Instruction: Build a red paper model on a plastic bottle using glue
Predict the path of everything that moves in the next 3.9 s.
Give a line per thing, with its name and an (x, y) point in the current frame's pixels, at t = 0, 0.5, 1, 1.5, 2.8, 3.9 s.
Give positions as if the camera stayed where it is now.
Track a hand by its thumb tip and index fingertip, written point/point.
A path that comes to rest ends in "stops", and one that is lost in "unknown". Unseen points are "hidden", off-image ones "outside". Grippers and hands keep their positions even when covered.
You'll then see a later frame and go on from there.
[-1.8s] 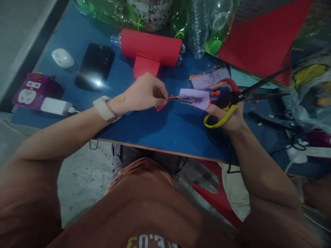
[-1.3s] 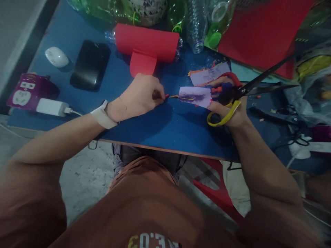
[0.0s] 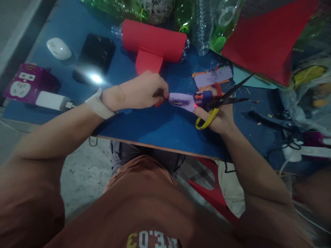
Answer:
scissors with yellow and red handles: (221, 101) (217, 104) (216, 105) (215, 106) (250, 83) (246, 89)
blue glue gun with purple paper guard: (195, 101) (195, 100) (194, 101) (194, 101) (230, 76) (217, 81)
small curled red paper sheet: (160, 102) (161, 102) (160, 101) (162, 99) (162, 97) (170, 93)
left hand: (160, 98)/(165, 100) (160, 96)/(165, 100) (160, 98)/(171, 96) (162, 102)/(173, 91) (157, 90)/(171, 90) (170, 90)/(172, 90)
right hand: (187, 110)/(192, 99) (185, 108)/(195, 104) (184, 110)/(194, 105) (186, 109)/(194, 105) (218, 87)/(228, 73) (218, 95)/(239, 90)

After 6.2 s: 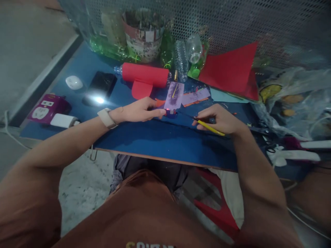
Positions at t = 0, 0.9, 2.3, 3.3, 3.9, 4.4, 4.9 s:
blue glue gun with purple paper guard: (172, 105) (173, 111) stops
left hand: (170, 116)/(157, 119) (169, 119)/(161, 123) (169, 121)/(161, 124) (170, 121)/(158, 124) stops

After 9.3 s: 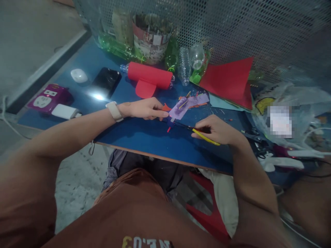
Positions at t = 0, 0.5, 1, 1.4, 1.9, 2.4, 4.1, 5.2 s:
scissors with yellow and red handles: (193, 130) (203, 115) (217, 104) (219, 106) (223, 105) (224, 104) (210, 107) (247, 86)
blue glue gun with purple paper guard: (175, 113) (173, 92) (176, 98) (177, 101) (175, 91) (175, 92) (193, 102) (225, 91)
tiny red paper strip: (169, 130) (179, 110) (183, 118) (185, 119) (192, 116) (192, 115) hidden hidden
left hand: (172, 118)/(159, 121) (171, 99)/(162, 111) (175, 112)/(159, 117) (176, 114)/(159, 119) (173, 100)/(164, 110) (173, 102)/(163, 113) (161, 112)/(165, 109) (159, 112)/(168, 109)
right hand: (188, 138)/(209, 135) (191, 124)/(203, 125) (182, 115)/(194, 117) (179, 119)/(196, 120) (188, 119)/(200, 120) (189, 119)/(200, 121) (198, 100)/(209, 107) (213, 97)/(232, 93)

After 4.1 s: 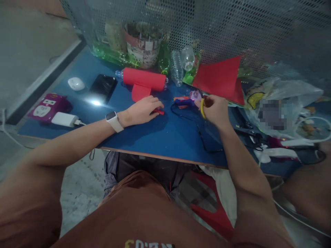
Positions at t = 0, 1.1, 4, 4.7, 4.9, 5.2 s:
scissors with yellow and red handles: (203, 105) (236, 83) (187, 104) stops
blue glue gun with purple paper guard: (187, 101) (217, 90) (202, 106) stops
small curled red paper sheet: (159, 112) (158, 112) (153, 109) (162, 98) stops
right hand: (192, 100)/(203, 105) (206, 95)/(223, 91) (154, 112)/(155, 112) (157, 98)/(162, 99) (155, 101)/(161, 101) (155, 101)/(162, 101)

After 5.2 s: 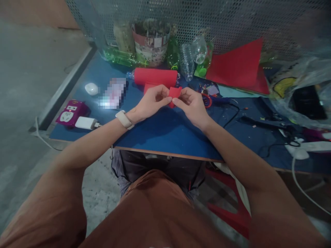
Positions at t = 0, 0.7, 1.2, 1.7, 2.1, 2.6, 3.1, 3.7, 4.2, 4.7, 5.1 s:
small curled red paper sheet: (175, 95) (175, 93) (177, 92) (178, 88) (178, 87) (175, 93) (176, 89) (182, 83) (182, 92) (182, 90) (180, 93)
left hand: (177, 99)/(168, 99) (174, 94)/(164, 96) (175, 98)/(166, 99) (172, 94)/(168, 94) (174, 92)/(166, 93) (177, 101)/(173, 98) (175, 94)/(167, 96) (171, 86)/(163, 91) (174, 92)/(165, 95) (171, 98)/(167, 98) (167, 96)/(166, 98)
right hand: (170, 99)/(175, 98) (174, 96)/(177, 94) (179, 92)/(182, 95) (184, 88)/(188, 92) (185, 85)/(190, 89) (173, 97)/(176, 98) (181, 87)/(185, 95) (189, 82)/(191, 90) (178, 97)/(178, 91) (174, 94)/(176, 93) (170, 97)/(175, 95)

